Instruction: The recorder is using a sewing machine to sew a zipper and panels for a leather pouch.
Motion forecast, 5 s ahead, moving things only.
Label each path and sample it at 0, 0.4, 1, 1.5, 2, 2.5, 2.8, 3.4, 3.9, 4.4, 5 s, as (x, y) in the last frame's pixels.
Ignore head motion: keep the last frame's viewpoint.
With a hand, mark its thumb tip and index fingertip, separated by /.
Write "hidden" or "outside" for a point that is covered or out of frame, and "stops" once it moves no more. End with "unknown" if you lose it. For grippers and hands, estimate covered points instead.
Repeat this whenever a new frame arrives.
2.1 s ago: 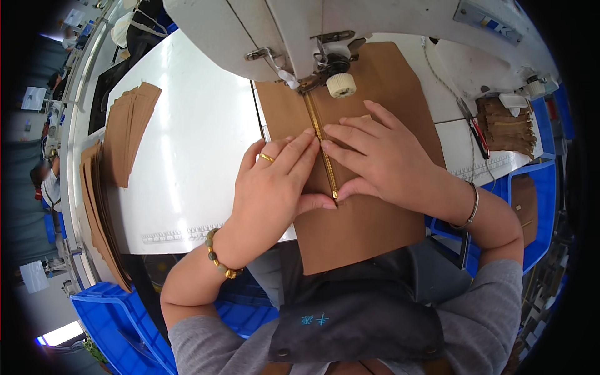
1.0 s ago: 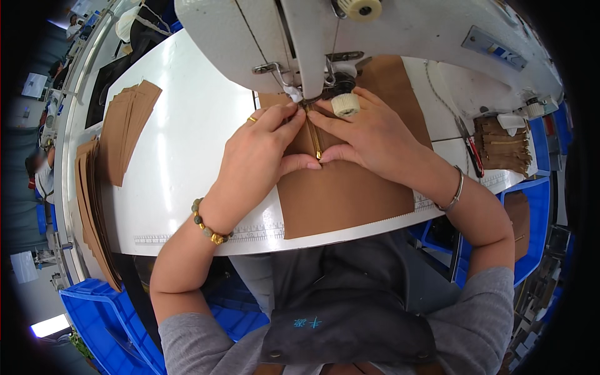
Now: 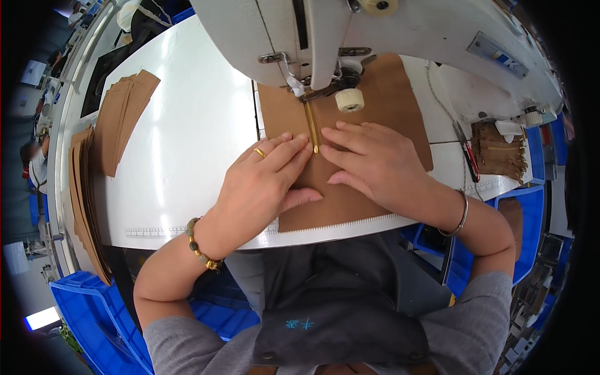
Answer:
brown pouch panel with gold zipper: (345, 120) (343, 99) (338, 83) (336, 83) (337, 83) (336, 83) (337, 83) (337, 83) (363, 98) (371, 134) (363, 132)
left hand: (311, 197)/(308, 145) (309, 164)/(301, 117) (310, 153)/(300, 114) (310, 156)/(302, 114) (312, 158)/(304, 114) (310, 149)/(300, 107) (310, 149)/(299, 108) (308, 148)/(298, 107) (302, 142)/(296, 110) (305, 157)/(294, 119) (310, 161)/(299, 119)
right hand: (336, 180)/(327, 151) (328, 152)/(320, 121) (328, 142)/(318, 111) (347, 116)/(329, 96) (327, 152)/(319, 111) (323, 142)/(316, 104) unknown

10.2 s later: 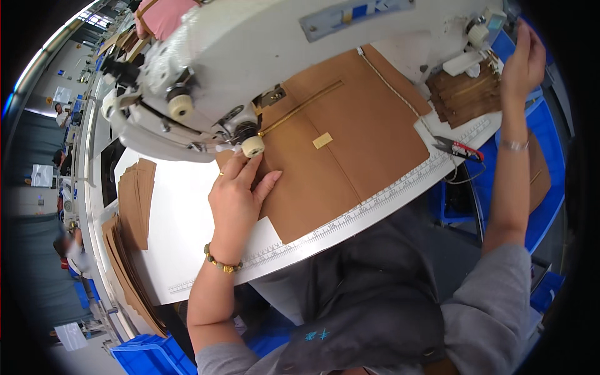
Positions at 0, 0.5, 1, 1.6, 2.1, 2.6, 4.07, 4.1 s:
brown pouch panel with gold zipper: (319, 139) (320, 137) (322, 142) (317, 138) (318, 133) (324, 128) (320, 135) (320, 136)
red and black thread snips: (457, 148) (457, 148) (457, 148) (457, 148) (457, 148) (457, 148) (463, 138) (463, 136)
left hand: (274, 174)/(257, 152) (279, 170)/(259, 148) (283, 173)/(263, 152) (284, 170)/(265, 149) (273, 159)/(269, 141) outside (295, 213)/(278, 169) (292, 208)/(279, 169)
right hand: (516, 30)/(505, 19) (266, 93)/(280, 78) (281, 97)/(293, 92) (293, 170)/(310, 152) (183, 217)/(186, 106) (180, 214)/(192, 114) (456, 143)/(461, 130) (458, 142)/(464, 133)

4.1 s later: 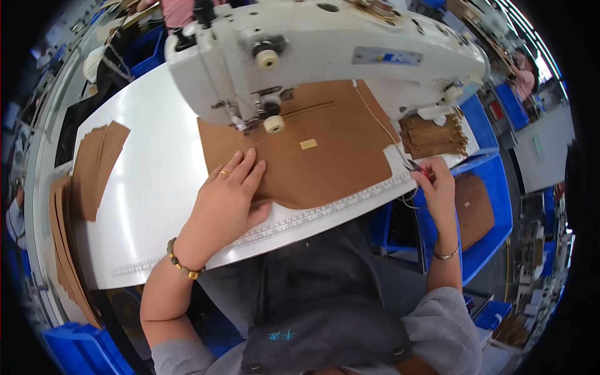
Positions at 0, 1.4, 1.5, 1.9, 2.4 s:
brown pouch panel with gold zipper: (304, 142) (316, 212) (317, 212) (318, 216) (319, 217)
red and black thread snips: (420, 170) (254, 151) (259, 150) (253, 159) (376, 129)
left hand: (262, 203)/(260, 163) (270, 257)/(276, 249) stops
right hand: (415, 174)/(421, 167) (287, 146)/(283, 145) (291, 148)/(286, 145) (278, 156)/(272, 148) (370, 145)/(376, 129)

